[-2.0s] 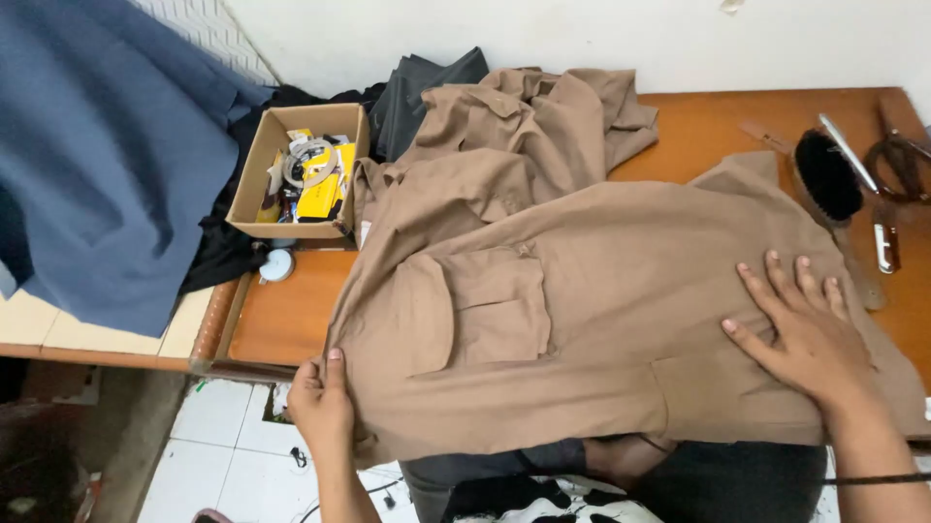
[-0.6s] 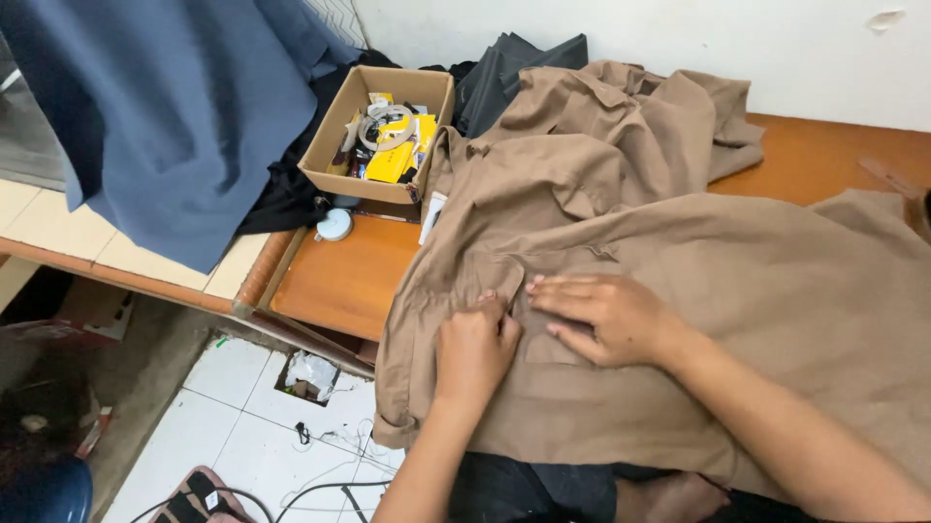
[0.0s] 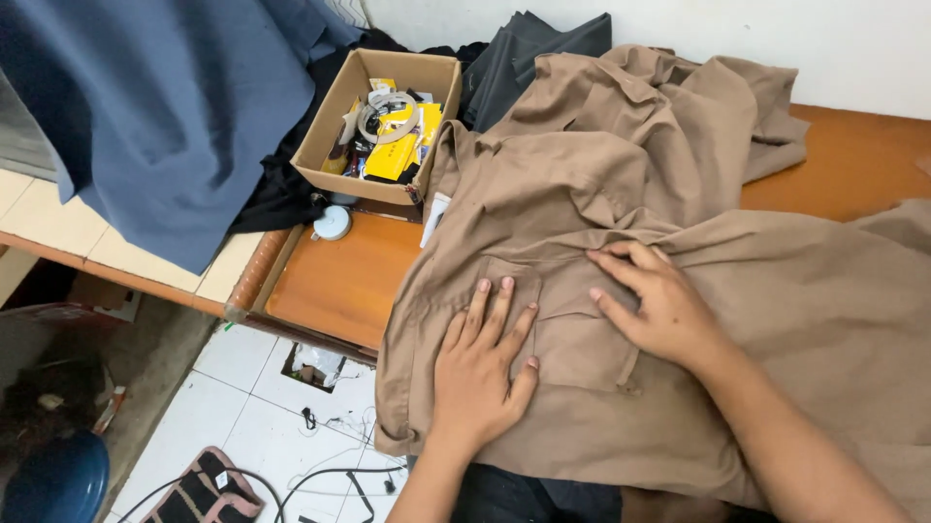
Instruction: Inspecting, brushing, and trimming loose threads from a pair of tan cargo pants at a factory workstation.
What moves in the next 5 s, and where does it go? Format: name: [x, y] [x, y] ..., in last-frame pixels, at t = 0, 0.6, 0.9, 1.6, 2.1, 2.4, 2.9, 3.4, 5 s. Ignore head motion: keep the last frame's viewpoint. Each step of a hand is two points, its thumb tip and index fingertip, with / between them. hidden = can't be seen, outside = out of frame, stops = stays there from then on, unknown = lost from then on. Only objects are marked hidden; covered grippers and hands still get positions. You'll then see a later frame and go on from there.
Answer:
tan cargo pants: [640, 283] [635, 297] [635, 297] [604, 306] [636, 334] [640, 336] [601, 329] [635, 305] [669, 277]
left hand: [534, 362]/[537, 307] [514, 355]/[506, 287] [339, 280]/[328, 270] [392, 444]/[386, 470] [497, 512]/[509, 492] [504, 512]/[510, 508] outside/[392, 382] [363, 313]/[289, 228] [453, 438]/[420, 351]
right hand: [594, 294]/[588, 253] [574, 358]/[544, 304] [576, 360]/[553, 319] [578, 358]/[544, 314] [517, 501]/[512, 489] [523, 488]/[519, 480] [724, 418]/[765, 358] [814, 486]/[817, 435] outside

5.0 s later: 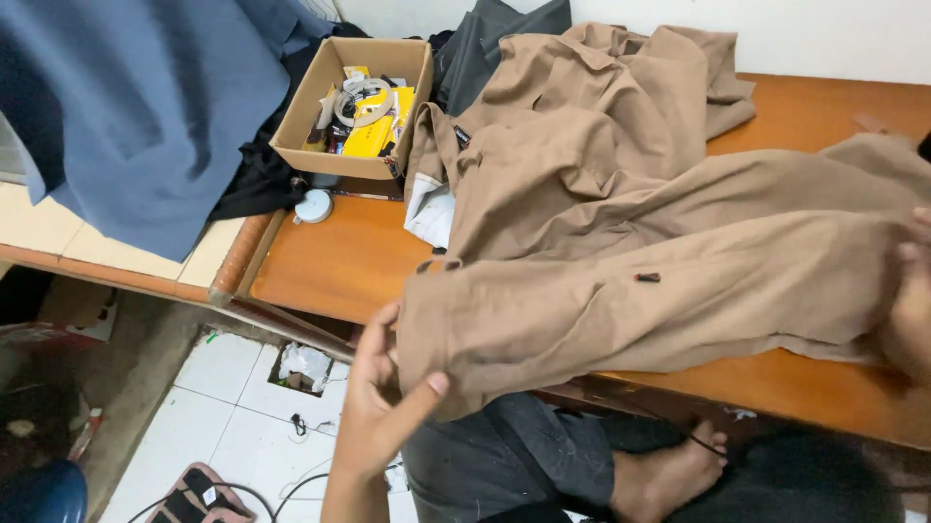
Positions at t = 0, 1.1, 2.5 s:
tan cargo pants: [640, 232] [636, 260] [612, 204]
left hand: [443, 377]/[407, 302] [490, 409]/[493, 378] [348, 81]/[345, 77]
right hand: [907, 255]/[909, 220] [599, 463]/[590, 457] [909, 343]/outside

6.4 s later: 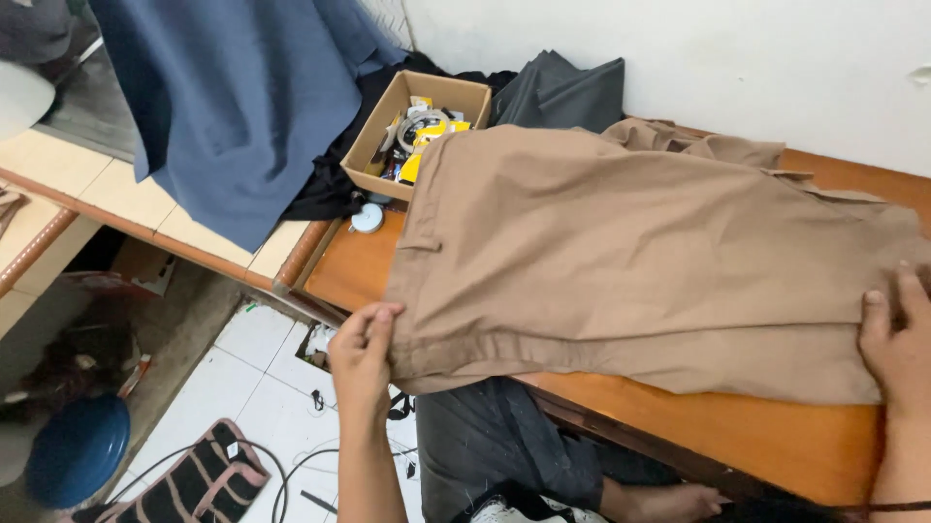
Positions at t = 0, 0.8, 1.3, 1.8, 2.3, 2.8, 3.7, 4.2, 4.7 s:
tan cargo pants: [640, 261] [649, 336] [639, 360] [628, 387] [632, 378] [620, 366] [606, 346] [598, 355] [630, 386]
left hand: [383, 312]/[392, 305] [389, 295]/[375, 280] unknown
right hand: [876, 293]/[901, 269] outside unknown

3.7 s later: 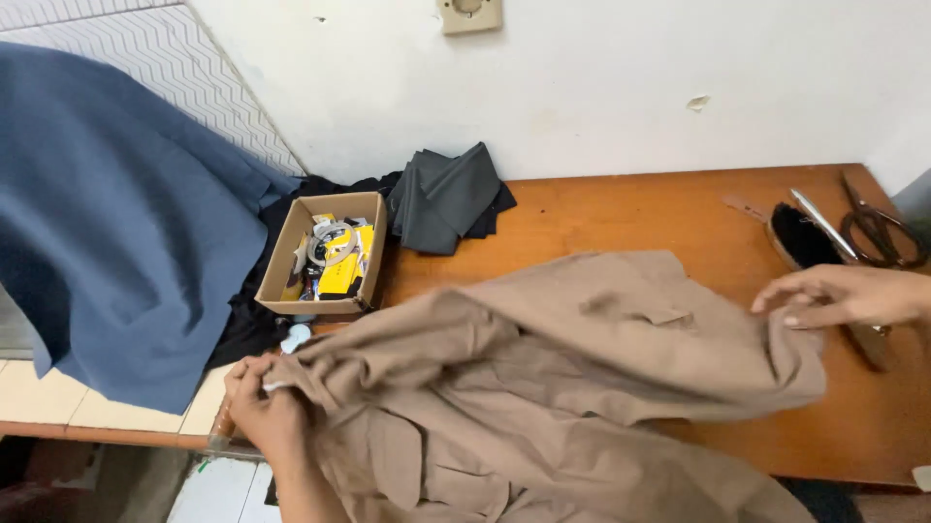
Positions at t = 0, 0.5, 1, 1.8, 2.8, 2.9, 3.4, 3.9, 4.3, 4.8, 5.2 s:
tan cargo pants: [538, 392] [536, 403] [569, 422] [546, 418] [558, 393] [561, 387] [541, 334] [521, 369] [506, 363] stops
wooden clothes brush: [815, 254] [815, 254] [815, 254] [815, 254] [815, 254] [815, 254] [815, 254] [815, 254] [815, 254] [814, 253] [719, 250]
left hand: [287, 376]/[285, 361] [310, 419]/[325, 421] [349, 405]/[336, 411] [345, 430]/[329, 456] [227, 411]/[268, 409] [260, 393]/[305, 380] [267, 299]/[215, 274] [300, 335]/[294, 341] [453, 341]/[404, 302] [475, 381]/[423, 333] [490, 408]/[422, 335]
right hand: [782, 302]/[755, 298] [641, 275]/[682, 290] [676, 288]/[663, 285] [682, 309]/[714, 316] [779, 194]/[770, 192] [754, 211]/[740, 200] [780, 145]/[807, 96] [688, 251]/[695, 258] [598, 400]/[578, 350] [828, 301]/[871, 296] [758, 321]/[748, 343]

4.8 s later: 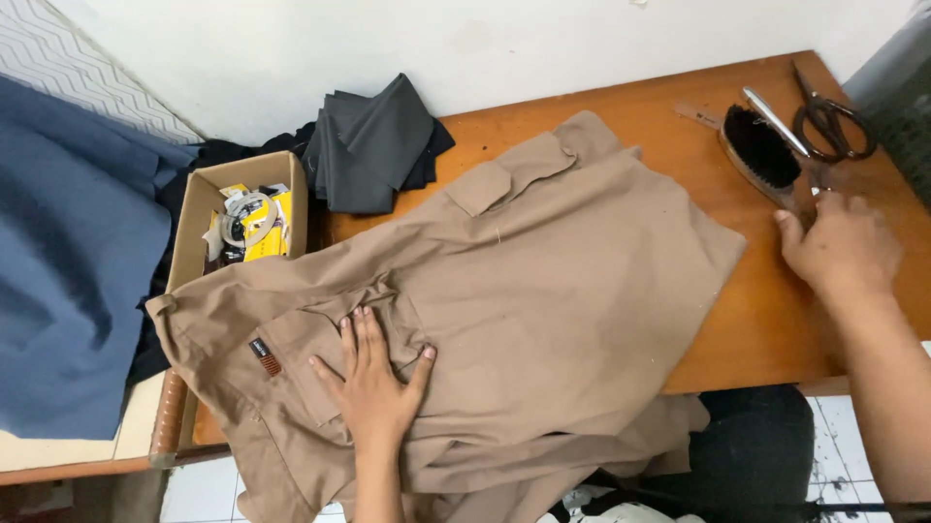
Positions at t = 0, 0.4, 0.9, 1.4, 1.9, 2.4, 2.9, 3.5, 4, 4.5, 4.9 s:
wooden clothes brush: [771, 167] [673, 177] [718, 187] [674, 171] [730, 161] [883, 238] [780, 160] [576, 259] [525, 278] [553, 258] [598, 182]
left hand: [429, 352]/[365, 309] [448, 376]/[362, 311] [453, 405]/[343, 322] [454, 408]/[344, 323] [454, 408]/[353, 323] [453, 407]/[356, 322] [454, 405]/[359, 318] [258, 432]/[263, 386] [303, 399]/[294, 379] [407, 375]/[348, 335] [426, 377]/[349, 326]
right hand: [782, 215]/[824, 204] [715, 246]/[706, 270] [707, 267]/[702, 276] [664, 234]/[657, 254] [725, 219]/[734, 240] [871, 312]/[890, 310] [770, 223]/[779, 220] [615, 327]/[618, 310] [591, 344]/[598, 312] [599, 318]/[604, 308] [644, 221]/[655, 218]

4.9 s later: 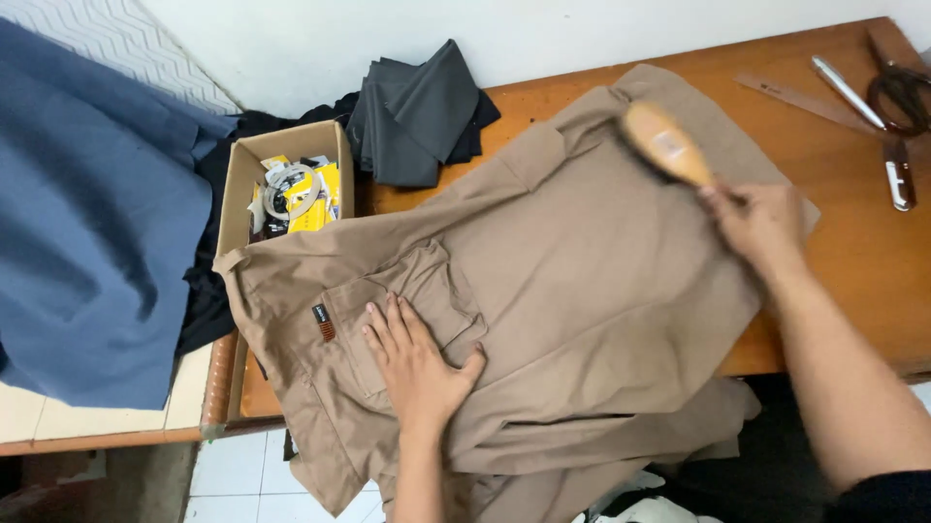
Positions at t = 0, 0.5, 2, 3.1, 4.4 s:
wooden clothes brush: [672, 150] [623, 282] [607, 203] [596, 288] [713, 250]
left hand: [480, 352]/[400, 299] [481, 350]/[404, 298] [494, 346]/[409, 294] [493, 347]/[409, 297] [555, 386]/[537, 324]
right hand: [707, 195]/[716, 193] [702, 309]/[690, 296] [676, 230]/[663, 210] [671, 279]/[646, 265] [725, 328]/[747, 282]

